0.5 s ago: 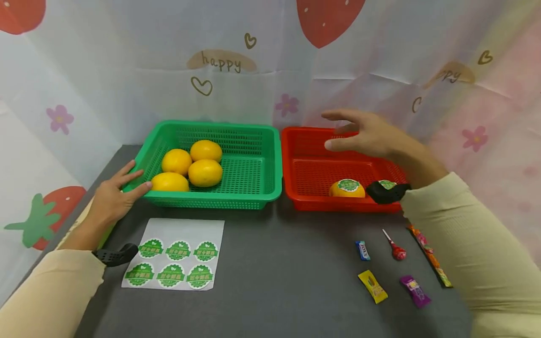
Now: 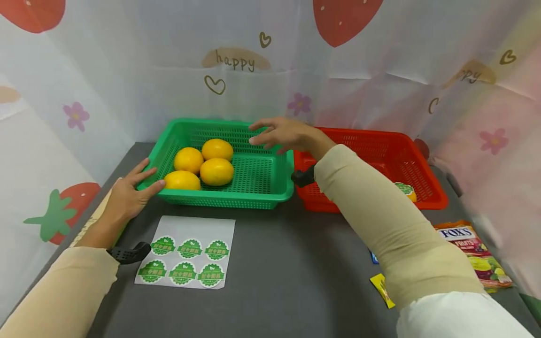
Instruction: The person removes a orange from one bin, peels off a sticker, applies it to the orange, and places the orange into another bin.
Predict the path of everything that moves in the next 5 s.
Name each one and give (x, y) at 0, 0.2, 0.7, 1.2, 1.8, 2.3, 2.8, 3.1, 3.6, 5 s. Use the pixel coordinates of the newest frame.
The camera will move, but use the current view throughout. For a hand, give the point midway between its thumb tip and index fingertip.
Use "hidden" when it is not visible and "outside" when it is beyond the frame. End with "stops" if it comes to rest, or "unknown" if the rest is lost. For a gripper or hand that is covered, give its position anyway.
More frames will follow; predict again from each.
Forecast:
orange: (216, 172) (216, 172) (216, 172) (215, 175) (241, 158) (292, 188) (301, 239) (300, 246) stops
left hand: (164, 174) (165, 176) (164, 176) (165, 175) (164, 175) (166, 174) (166, 174) (164, 170) (206, 205) (218, 230)
right hand: (248, 140) (234, 149) (225, 164) (219, 171) (242, 158) (289, 185) (296, 232) stops

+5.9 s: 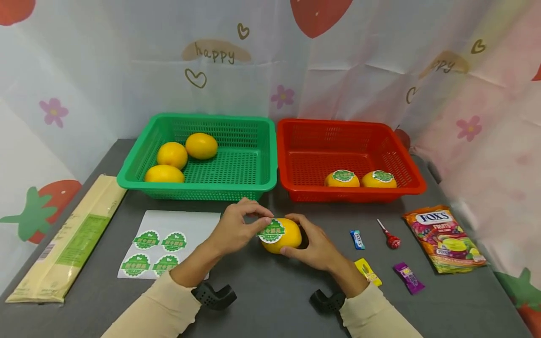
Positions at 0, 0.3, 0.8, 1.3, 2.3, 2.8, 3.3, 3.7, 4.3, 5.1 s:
orange: (281, 236) (281, 235) (282, 235) (281, 238) (281, 237) (282, 237) (282, 236) (282, 236) (296, 227) (320, 169)
round green and white sticker: (271, 231) (281, 227) (281, 226) (279, 229) (281, 229) (282, 229) (280, 228) (280, 229) (294, 220) (322, 160)
left hand: (269, 215) (280, 214) (283, 220) (283, 224) (278, 214) (281, 221) (281, 223) (282, 226) (295, 218) (319, 164)
right hand: (280, 227) (279, 227) (278, 227) (281, 221) (282, 221) (290, 215) (365, 171) (393, 172) (393, 183) (393, 184)

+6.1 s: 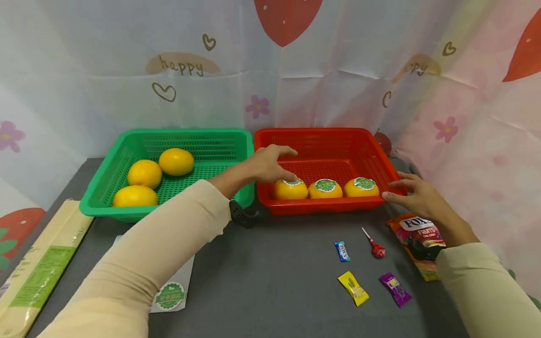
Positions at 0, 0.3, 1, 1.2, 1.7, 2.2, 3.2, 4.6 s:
left hand: (292, 167) (247, 155) (134, 172) (117, 178) (109, 191) stops
right hand: (374, 189) (374, 190) (374, 190) (374, 190) (375, 186) (357, 143) (228, 132) (180, 158)

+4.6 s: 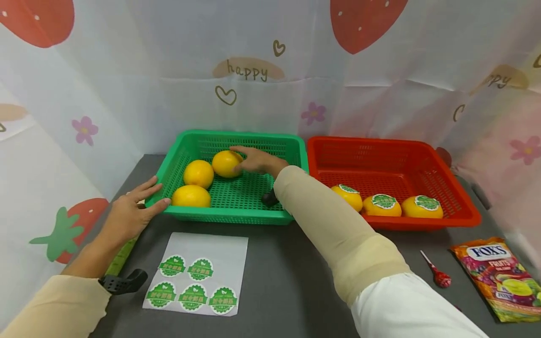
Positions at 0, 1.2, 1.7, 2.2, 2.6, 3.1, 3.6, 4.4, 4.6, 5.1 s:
orange: (227, 163) (249, 158) (294, 215) (312, 256) (311, 260) stops
round green and white sticker: (200, 269) (200, 269) (200, 269) (200, 269) (200, 269) (200, 269) (200, 269) (211, 257) (225, 251) (283, 254)
left hand: (170, 191) (170, 191) (170, 190) (170, 189) (181, 187) (207, 236) (210, 248) (212, 243) (225, 239) (281, 238)
right hand: (231, 160) (247, 154) (291, 210) (309, 245) (307, 251) stops

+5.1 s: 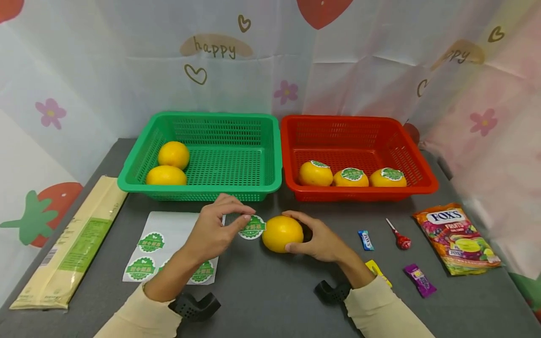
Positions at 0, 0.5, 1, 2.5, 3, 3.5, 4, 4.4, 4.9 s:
round green and white sticker: (251, 226) (283, 228) (286, 228) (278, 227) stops
left hand: (251, 213) (281, 214) (284, 213) (278, 215) (274, 212) (277, 217) (275, 217) (275, 215) (280, 219)
right hand: (281, 225) (281, 225) (281, 225) (278, 219) (281, 215) (282, 214) (281, 219) (303, 212) (368, 172)

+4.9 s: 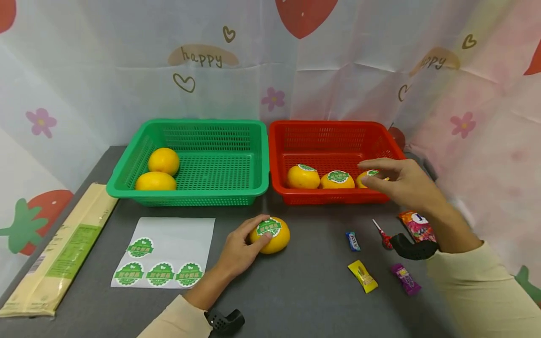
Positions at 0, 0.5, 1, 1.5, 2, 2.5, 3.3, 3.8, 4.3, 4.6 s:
orange: (270, 235) (271, 236) (271, 236) (271, 236) (287, 233) (323, 187) (355, 154) (353, 160) (359, 166) (359, 166)
round green and white sticker: (269, 227) (268, 228) (269, 229) (270, 229) (283, 223) (320, 175) (356, 146) (355, 153) (362, 161) (362, 161)
left hand: (267, 221) (269, 222) (270, 223) (273, 227) (284, 221) (320, 177) (350, 147) (349, 154) (355, 162) (352, 157)
right hand: (350, 174) (382, 168) (386, 179) (388, 181) unknown

